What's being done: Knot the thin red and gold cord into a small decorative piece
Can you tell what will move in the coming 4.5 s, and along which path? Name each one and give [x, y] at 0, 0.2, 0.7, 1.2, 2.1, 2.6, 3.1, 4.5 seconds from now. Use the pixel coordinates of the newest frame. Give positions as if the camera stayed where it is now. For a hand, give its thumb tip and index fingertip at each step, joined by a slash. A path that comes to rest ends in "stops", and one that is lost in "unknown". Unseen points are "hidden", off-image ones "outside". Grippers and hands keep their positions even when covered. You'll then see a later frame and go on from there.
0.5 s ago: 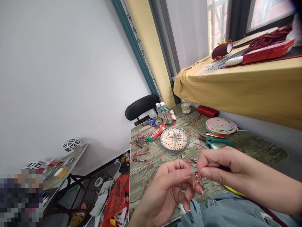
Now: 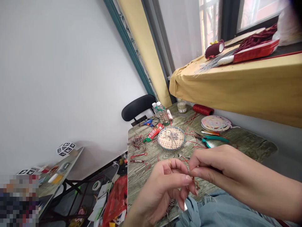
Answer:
red and gold braided cord: [194, 183] [197, 182] [199, 185] [196, 181] [187, 172] [189, 176] [191, 186] [193, 195]
left hand: [195, 177]/[190, 176] [199, 181]/[193, 177] [197, 184]/[193, 185] [199, 184]/[193, 181] [185, 170]/[192, 178] [186, 175]/[189, 174] [182, 180]/[192, 182] [187, 191]/[193, 186]
right hand: [189, 166]/[202, 185] [189, 165]/[204, 184] [192, 164]/[201, 182] [192, 166]/[198, 181] [195, 170]/[186, 161] [190, 175]/[195, 189] [189, 183]/[189, 188] [208, 132]/[202, 134]

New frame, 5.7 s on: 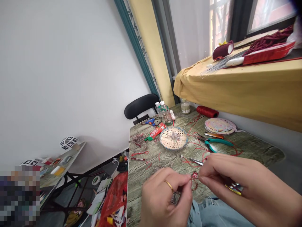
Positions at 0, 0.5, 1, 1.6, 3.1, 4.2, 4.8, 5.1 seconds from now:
red and gold braided cord: [195, 180] [191, 179] [190, 178] [189, 177] [200, 197] [198, 194] stops
left hand: [184, 181]/[192, 184] [186, 178]/[189, 177] [185, 175]/[188, 177] [186, 179]/[190, 175] [192, 193]/[205, 189] [190, 193]/[197, 194] [189, 189]/[196, 187] [189, 192]/[197, 191]

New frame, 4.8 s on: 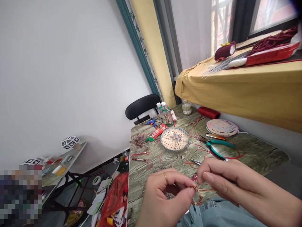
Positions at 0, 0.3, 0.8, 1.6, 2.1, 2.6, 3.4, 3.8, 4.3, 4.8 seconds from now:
red and gold braided cord: [198, 195] [199, 197] [196, 189] [196, 181] [197, 186] [197, 186] [199, 194] [202, 198] [199, 195] [202, 200]
left hand: [192, 191]/[199, 189] [191, 194]/[200, 193] [195, 188]/[191, 199] [199, 180]/[201, 190] [199, 182]/[199, 191] [202, 192]/[198, 188] [198, 183]/[197, 181] [201, 193]/[203, 191] [192, 188]/[201, 188] [195, 200]/[192, 193]
right hand: [197, 175]/[205, 195] [198, 192]/[204, 204] [193, 180]/[201, 196] unknown

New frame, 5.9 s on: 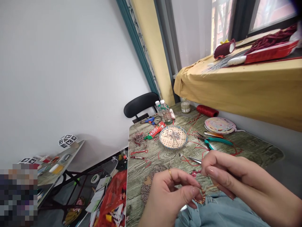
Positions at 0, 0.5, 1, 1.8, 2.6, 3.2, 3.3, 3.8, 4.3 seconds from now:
red and gold braided cord: [200, 195] [213, 210] [204, 203] [198, 188] [196, 182] [197, 184] [200, 187] [195, 183] [194, 183]
left hand: [206, 188]/[199, 187] [234, 220]/[208, 202] [216, 199]/[203, 193] [200, 184]/[192, 183] [198, 175]/[191, 178] [202, 174]/[195, 176] [205, 178]/[198, 179] [199, 171]/[195, 176] [197, 171]/[191, 174]
right hand: [202, 168]/[214, 189] [196, 170]/[204, 192] [196, 178]/[199, 185] [197, 169]/[198, 182] [190, 161]/[193, 177] [189, 170]/[197, 183] [189, 170]/[197, 185] [191, 167]/[197, 185] [199, 153]/[199, 165]

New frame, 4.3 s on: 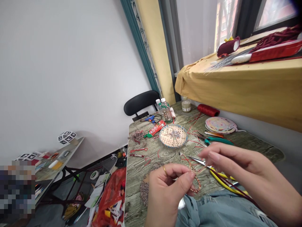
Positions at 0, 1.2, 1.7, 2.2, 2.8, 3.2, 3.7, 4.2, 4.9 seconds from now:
red and gold braided cord: [196, 183] [206, 198] [203, 194] [202, 186] [199, 179] [201, 189] [204, 195] [201, 177] [196, 175]
left hand: [200, 171]/[193, 175] [211, 189]/[203, 189] [208, 180]/[201, 184] [203, 172]/[197, 180] [200, 173]/[195, 174] [207, 175]/[198, 180] [212, 185]/[204, 192] [203, 170]/[195, 173] [197, 166]/[191, 170]
right hand: [202, 153]/[202, 165] [201, 123]/[203, 135] [198, 190]/[198, 199] [195, 168]/[203, 183] [193, 166]/[198, 180] [202, 155]/[191, 150] [191, 165]/[200, 175] [199, 145]/[203, 170] [187, 165]/[201, 183]

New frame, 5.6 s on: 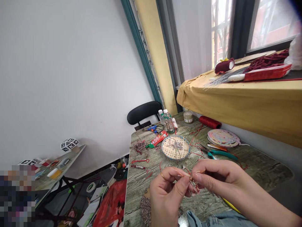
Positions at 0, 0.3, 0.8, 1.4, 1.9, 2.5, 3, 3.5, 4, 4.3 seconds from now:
red and gold braided cord: [193, 184] [191, 183] [193, 186] [194, 188] [193, 188] [191, 189] [194, 186] [194, 187] [197, 190] [197, 189]
left hand: [192, 175]/[188, 178] [188, 172]/[185, 177] [191, 182]/[186, 182] [188, 177]/[186, 181] [187, 177]/[187, 182] [187, 174]/[187, 182] [189, 176]/[186, 180] [198, 180]/[187, 179] [199, 187]/[191, 182] [197, 184]/[189, 182]
right hand: [189, 176]/[197, 194] [188, 171]/[194, 189] [188, 179]/[195, 190] [193, 173]/[199, 191] [202, 187]/[198, 197] [198, 190]/[194, 198] [206, 192]/[196, 194] [209, 196]/[193, 196] [211, 196]/[207, 194] [200, 192]/[199, 190]

